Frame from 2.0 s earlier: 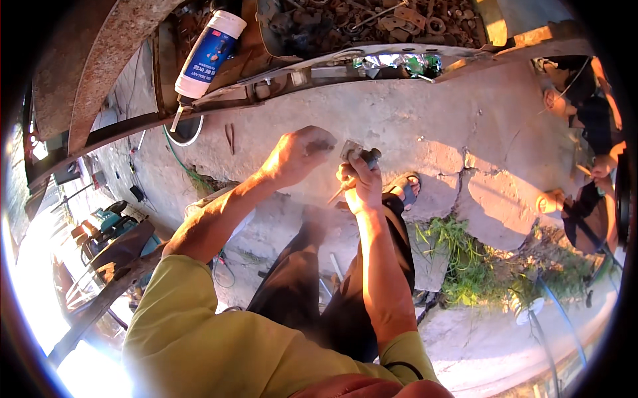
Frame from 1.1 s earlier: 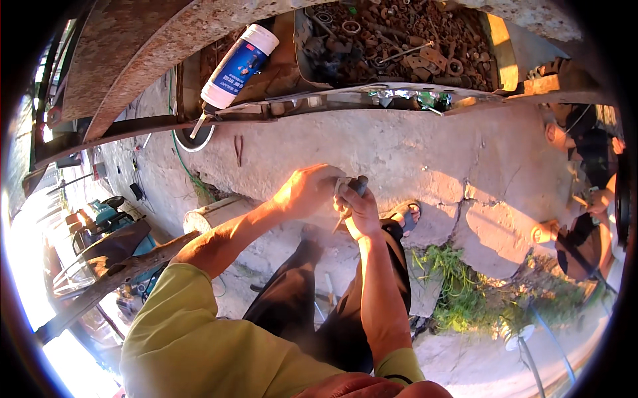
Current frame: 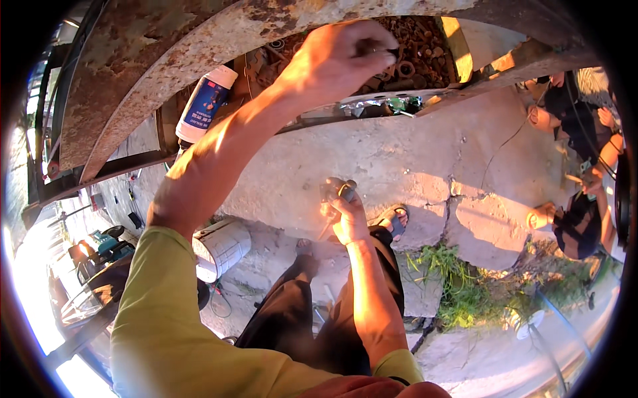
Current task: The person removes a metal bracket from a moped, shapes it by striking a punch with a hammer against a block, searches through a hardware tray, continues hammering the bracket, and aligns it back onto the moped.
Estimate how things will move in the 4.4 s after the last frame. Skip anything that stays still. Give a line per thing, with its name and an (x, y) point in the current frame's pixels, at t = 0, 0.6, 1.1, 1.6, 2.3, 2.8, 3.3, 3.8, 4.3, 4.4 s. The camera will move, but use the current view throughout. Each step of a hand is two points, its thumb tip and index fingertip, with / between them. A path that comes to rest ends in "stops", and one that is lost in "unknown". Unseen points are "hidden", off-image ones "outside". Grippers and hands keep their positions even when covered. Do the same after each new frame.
steel punch with dark handle: (338, 206) (342, 200) (336, 198) (344, 200) (344, 200) (341, 198) (341, 198) (337, 198) (347, 195) (346, 195)
left hand: (388, 61)/(385, 49) (305, 46)/(312, 31) (380, 84)/(395, 71) (313, 42)/(310, 30) (356, 48)/(357, 45) (393, 80)/(396, 76) (392, 75)/(395, 68) (430, 45)/(423, 37) (343, 67)/(344, 59) (339, 62)/(341, 53)
right hand: (331, 197)/(330, 182) (333, 189)/(333, 175) (328, 186)/(327, 180) (337, 186)/(336, 184) (336, 188)/(338, 187) (333, 185)/(332, 186) (334, 185)/(334, 187) (329, 184)/(328, 185) (340, 182)/(337, 180) (340, 183)/(337, 181)

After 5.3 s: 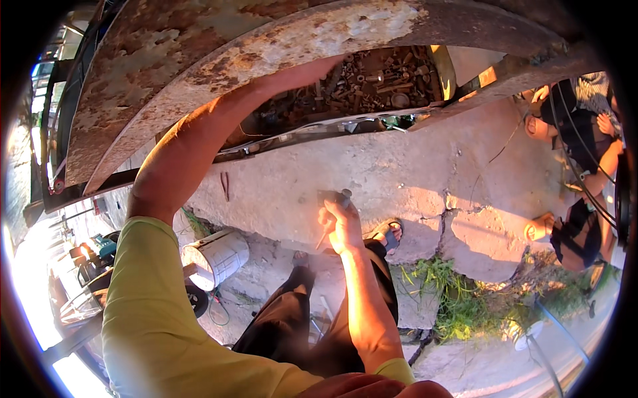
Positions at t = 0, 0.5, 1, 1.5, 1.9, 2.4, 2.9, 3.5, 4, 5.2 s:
small metal bracket: (327, 197) (324, 198) (327, 198) (321, 198) (323, 198) (318, 199) (323, 198) (322, 199) (312, 196) (317, 199)
steel punch with dark handle: (335, 214) (333, 215) (334, 215) (329, 215) (331, 216) (326, 216) (330, 216) (330, 216) (321, 213) (325, 216)
left hand: (343, 54)/(344, 39) (338, 58)/(341, 45) (328, 87)/(334, 80) (325, 47)/(326, 40) (334, 83)/(346, 74) (337, 60)/(334, 55) (361, 86)/(361, 79) (290, 54)/(283, 43) (354, 114)/(351, 104) (304, 84)/(309, 74)
right hand: (328, 200)/(327, 202) (326, 201)/(326, 205) (328, 201)/(327, 206) (321, 202)/(321, 206) (323, 204)/(327, 204) (319, 204)/(320, 205) (323, 205)/(326, 204) (322, 205)/(325, 205) (313, 202)/(316, 202) (318, 204)/(319, 203)

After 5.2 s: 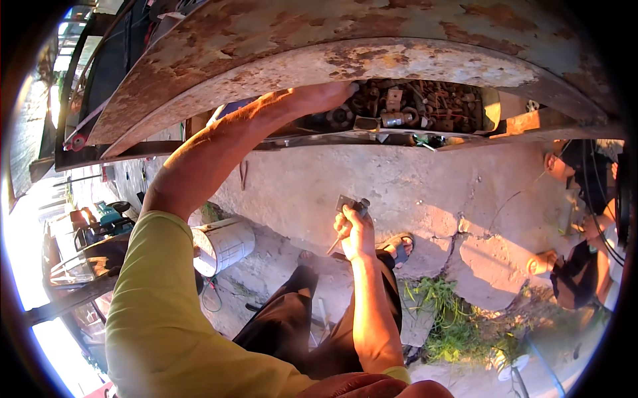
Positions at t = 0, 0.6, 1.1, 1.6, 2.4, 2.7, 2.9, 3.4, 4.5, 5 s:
small metal bracket: (345, 203) (347, 203) (352, 206) (350, 206) (332, 290) (307, 327) (296, 341) (281, 361) (279, 329) (279, 329)
steel punch with dark handle: (350, 221) (352, 222) (357, 224) (354, 224) (327, 301) (282, 335) (263, 348) (272, 359) (271, 325) (271, 325)
small rusty nut: hidden hidden hidden hidden hidden (296, 250) (315, 319) (308, 362) (285, 335) (286, 334)
left hand: (355, 89)/(360, 80) (358, 89)/(359, 80) (365, 62)/(355, 62) (377, 66)/(372, 55) (292, 76)/(297, 59) (308, 251)/(315, 245) (312, 320)/(320, 319) (305, 361)/(308, 364) (285, 334)/(285, 335) (285, 333)/(285, 335)
right hand: (346, 208)/(346, 208) (348, 209)/(350, 208) (354, 211)/(352, 211) (351, 209)/(349, 211) (326, 293)/(327, 293) (293, 342)/(293, 339) (279, 350)/(281, 349) (279, 361)/(279, 359) (276, 328)/(275, 326) (276, 329)/(276, 327)

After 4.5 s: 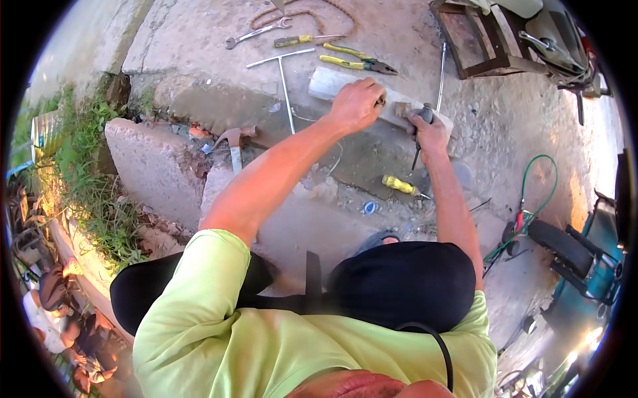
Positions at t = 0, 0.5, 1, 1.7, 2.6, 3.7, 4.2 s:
small metal bracket: (402, 109) (400, 111) (395, 106) (381, 103) (382, 101) (372, 103) hidden
steel punch with dark handle: (422, 129) (420, 131) (416, 125) (405, 120) (430, 106) (403, 97) (400, 90)
small rusty nut: (380, 100) (376, 101) (375, 101) (368, 103) (371, 103) (361, 104) hidden
left hand: (378, 106)/(379, 100) (379, 108)/(380, 99) (377, 107)/(379, 98) (372, 109)/(378, 93) (376, 109)/(379, 95) (363, 112)/(361, 98) (246, 176)/(228, 173)
right hand: (410, 115)/(412, 118) (408, 116)/(409, 118) (403, 111)/(404, 111) (390, 105)/(392, 106) (419, 91)/(419, 96) (382, 85)/(386, 94) (379, 78)/(382, 85)

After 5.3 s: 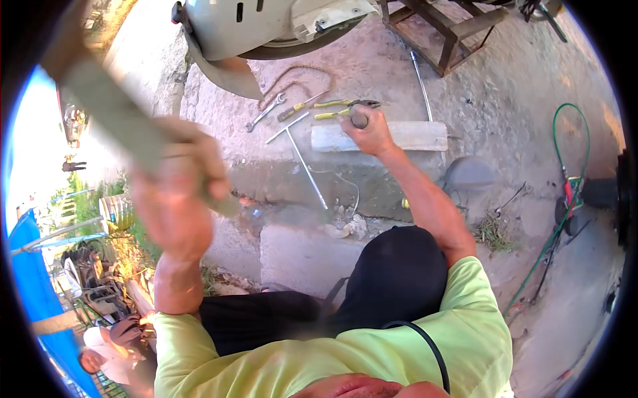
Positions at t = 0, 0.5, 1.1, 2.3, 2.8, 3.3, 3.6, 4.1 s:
steel punch with dark handle: (359, 120) (357, 113) (373, 115) (374, 113) (352, 124) (347, 119) (357, 122) (384, 111)
claw hammer with pale handle: (115, 109) (252, 142) (298, 154) (283, 182) (298, 165) (193, 176) (261, 147) (292, 190)
left hand: (173, 147)/(202, 130) (276, 163)/(271, 150) (313, 167)/(304, 155) (297, 194)/(295, 201) (293, 177)/(303, 182) (248, 171)/(254, 161) (250, 168)/(274, 184) (288, 197)/(301, 215)
right hand: (341, 123)/(349, 121) (346, 119)/(342, 109) (358, 118)/(360, 112) (357, 102)/(363, 113) (333, 128)/(337, 121) (331, 128)/(333, 118) (339, 124)/(348, 127) (371, 94)/(377, 109)

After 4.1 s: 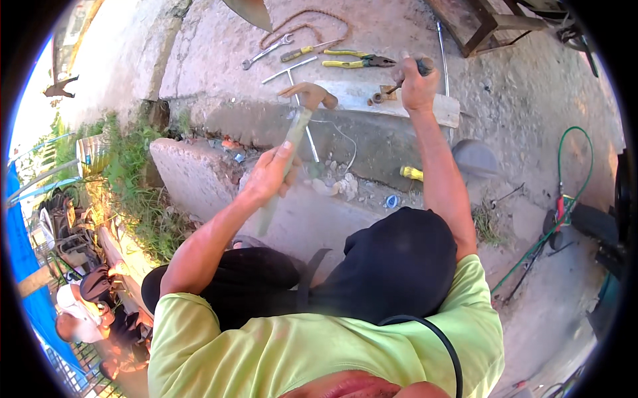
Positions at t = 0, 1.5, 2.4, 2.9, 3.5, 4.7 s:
steel punch with dark handle: (411, 75) (398, 79) (396, 85) (386, 83) (373, 78) (368, 73)
claw hammer with pale handle: (295, 134) (310, 166) (301, 150) (300, 110) (125, 95) (172, 124)
left hand: (285, 142)/(295, 166) (306, 170)/(304, 189) (300, 150)/(300, 171) (284, 121)/(300, 142) (65, 75)/(131, 21) (241, 96)/(264, 98)
right hand: (402, 54)/(404, 70) (386, 62)/(388, 75) (384, 69)/(385, 75) (362, 75)/(369, 79) (353, 74)/(362, 73) (349, 80)/(358, 78)

